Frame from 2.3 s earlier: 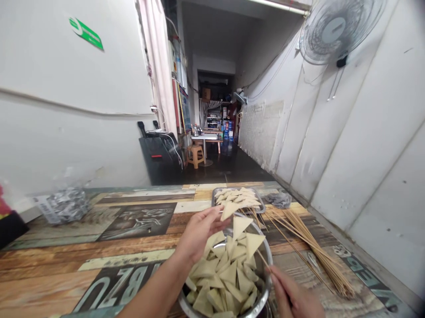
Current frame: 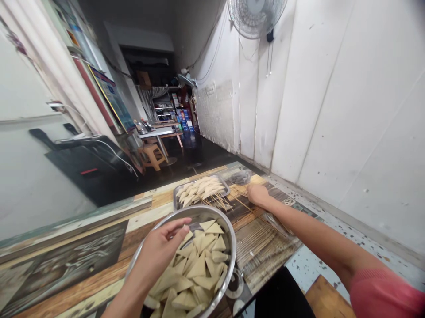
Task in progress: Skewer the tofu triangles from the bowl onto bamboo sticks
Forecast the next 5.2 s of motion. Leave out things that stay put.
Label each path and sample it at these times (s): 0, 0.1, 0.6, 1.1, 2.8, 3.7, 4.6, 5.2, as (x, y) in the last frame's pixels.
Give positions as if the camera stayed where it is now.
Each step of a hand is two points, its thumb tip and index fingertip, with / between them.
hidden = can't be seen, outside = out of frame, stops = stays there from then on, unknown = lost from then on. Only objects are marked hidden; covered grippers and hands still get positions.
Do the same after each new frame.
bamboo skewer: (244, 194) (243, 195) (232, 201) (243, 238) hidden (209, 230) (210, 233) (211, 237)
tofu triangle: hidden hidden hidden (205, 225) (185, 204) (190, 207) (194, 211) (185, 208)
left hand: (192, 227)/(191, 221) (192, 228)/(192, 221) (196, 227)/(199, 225) (212, 221)/(203, 225) (182, 202)/(187, 201) (187, 206)/(191, 204) (191, 207)/(194, 204) (182, 205)/(186, 203)
right hand: (247, 195)/(247, 190) (243, 192)/(243, 187) (241, 210)/(241, 219) (258, 258)/(250, 254) unknown

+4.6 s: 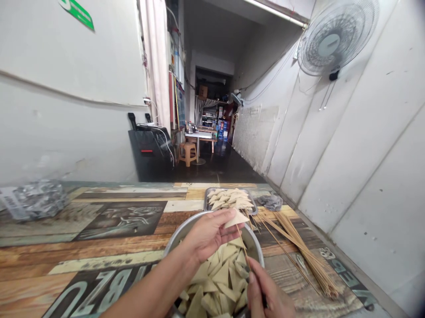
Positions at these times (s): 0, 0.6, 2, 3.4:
bamboo skewer: (244, 247) (246, 252) (260, 252) (236, 253)
tofu triangle: (236, 219) (231, 213) (252, 233) (235, 244)
tofu triangle: hidden hidden (211, 236) (214, 206)
left hand: (235, 213)/(237, 212) (229, 209)/(233, 209) (211, 237)/(207, 238) (213, 204)/(213, 202)
right hand: (251, 274)/(244, 260) (256, 282)/(247, 270) (276, 288)/(266, 274) (258, 301)/(248, 285)

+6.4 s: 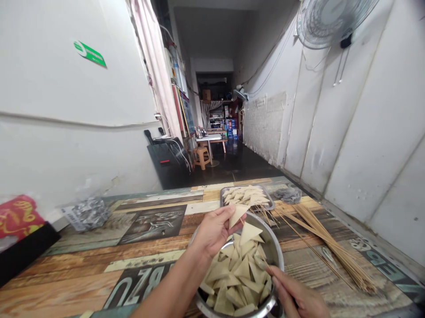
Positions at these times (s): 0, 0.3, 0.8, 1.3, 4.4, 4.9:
bamboo skewer: hidden (256, 241) (266, 243) (279, 248) hidden hidden
tofu triangle: hidden (250, 228) (258, 229) (270, 232) hidden hidden
tofu triangle: (238, 213) (240, 213) (248, 216) (261, 219) hidden hidden
left hand: (234, 209)/(238, 208) (236, 208)/(241, 208) (238, 224)/(240, 217) unknown

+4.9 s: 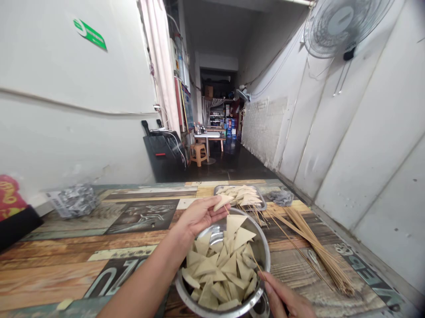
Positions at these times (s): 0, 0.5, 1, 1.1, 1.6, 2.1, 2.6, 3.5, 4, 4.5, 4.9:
bamboo skewer: hidden hidden (246, 242) (247, 239) (240, 225) (241, 226) (239, 234) (241, 243) (241, 242) (240, 239) (264, 208)
tofu triangle: hidden hidden (241, 231) (242, 229) (237, 212) (238, 217) (236, 226) (237, 234) (238, 234) (237, 229) (260, 202)
tofu triangle: hidden hidden (233, 219) (234, 216) (229, 199) (229, 196) (226, 208) (226, 217) (227, 216) (226, 214) (253, 190)
tofu triangle: (222, 201) (227, 204) (227, 204) (229, 201) (223, 185) (224, 181) (219, 191) (218, 196) (220, 197) (221, 196) (248, 178)
left hand: (220, 199)/(222, 198) (224, 201)/(227, 200) (225, 201)/(230, 200) (226, 199)/(232, 199) (235, 210)/(238, 211) (237, 210)/(237, 210) (225, 200)/(226, 198) (216, 193)/(217, 193) (218, 195)/(218, 193) (218, 194)/(220, 194) (211, 194)/(213, 188)

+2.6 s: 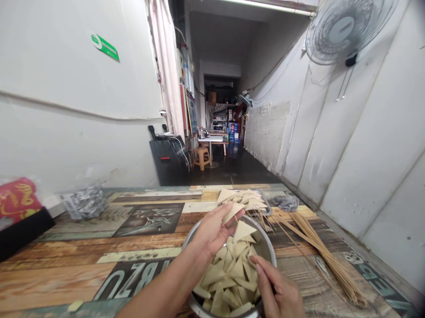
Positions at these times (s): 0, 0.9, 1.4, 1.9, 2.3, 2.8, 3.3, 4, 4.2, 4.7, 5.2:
bamboo skewer: (246, 238) (248, 248) (248, 247) (248, 244) (270, 213) (253, 205) hidden hidden hidden hidden hidden
tofu triangle: (243, 231) (244, 238) (245, 238) (244, 233) (266, 207) (250, 201) hidden hidden hidden hidden hidden
tofu triangle: (233, 212) (234, 221) (234, 221) (233, 218) (259, 195) (247, 196) hidden hidden hidden hidden hidden
tofu triangle: (226, 195) (225, 200) (227, 201) (228, 200) (254, 183) (243, 190) hidden hidden hidden hidden hidden
bamboo skewer: hidden hidden hidden hidden hidden hidden hidden hidden hidden (284, 222) (280, 206)
left hand: (232, 204)/(233, 202) (223, 197)/(224, 197) (225, 199)/(225, 197) (225, 198)/(227, 198) (218, 197)/(220, 192) (222, 203)/(222, 194) (220, 203)/(220, 194) (233, 266)/(227, 281) (228, 269)/(223, 283) (218, 243)/(216, 248) (253, 254)/(251, 245)
right hand: (259, 274)/(250, 259) (262, 282)/(255, 267) (262, 283)/(255, 267) (260, 276)/(252, 263) (279, 232)/(272, 230) (258, 211)/(259, 207) (233, 205)/(235, 201) (299, 235)/(300, 229) (297, 234)/(297, 229) (291, 219)/(292, 214) (288, 220)/(279, 221)

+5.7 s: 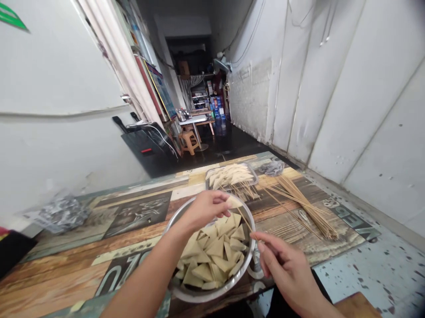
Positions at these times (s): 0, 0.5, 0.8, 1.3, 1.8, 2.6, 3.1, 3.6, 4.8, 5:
bamboo skewer: (247, 224) (227, 215) (228, 210) (228, 210) (224, 210) (225, 209) (226, 209) (225, 209) (250, 207) (254, 213)
tofu triangle: (233, 202) (213, 186) (215, 186) (216, 187) (216, 187) (217, 189) (219, 190) (220, 191) (245, 199) (249, 204)
left hand: (233, 207)/(233, 206) (209, 186)/(213, 184) (211, 186)/(215, 184) (213, 187)/(218, 185) (212, 184)/(217, 184) (214, 188)/(217, 187) (216, 189)/(217, 188) (216, 189)/(218, 189) (227, 220)/(225, 222) (227, 225)/(223, 225)
right hand: (258, 246)/(249, 234) (239, 239)/(228, 226) (239, 234)/(229, 222) (237, 231)/(228, 221) (233, 232)/(226, 219) (235, 232)/(226, 218) (233, 230)/(226, 216) (231, 227)/(224, 214) (258, 225)/(251, 222) (263, 231)/(255, 227)

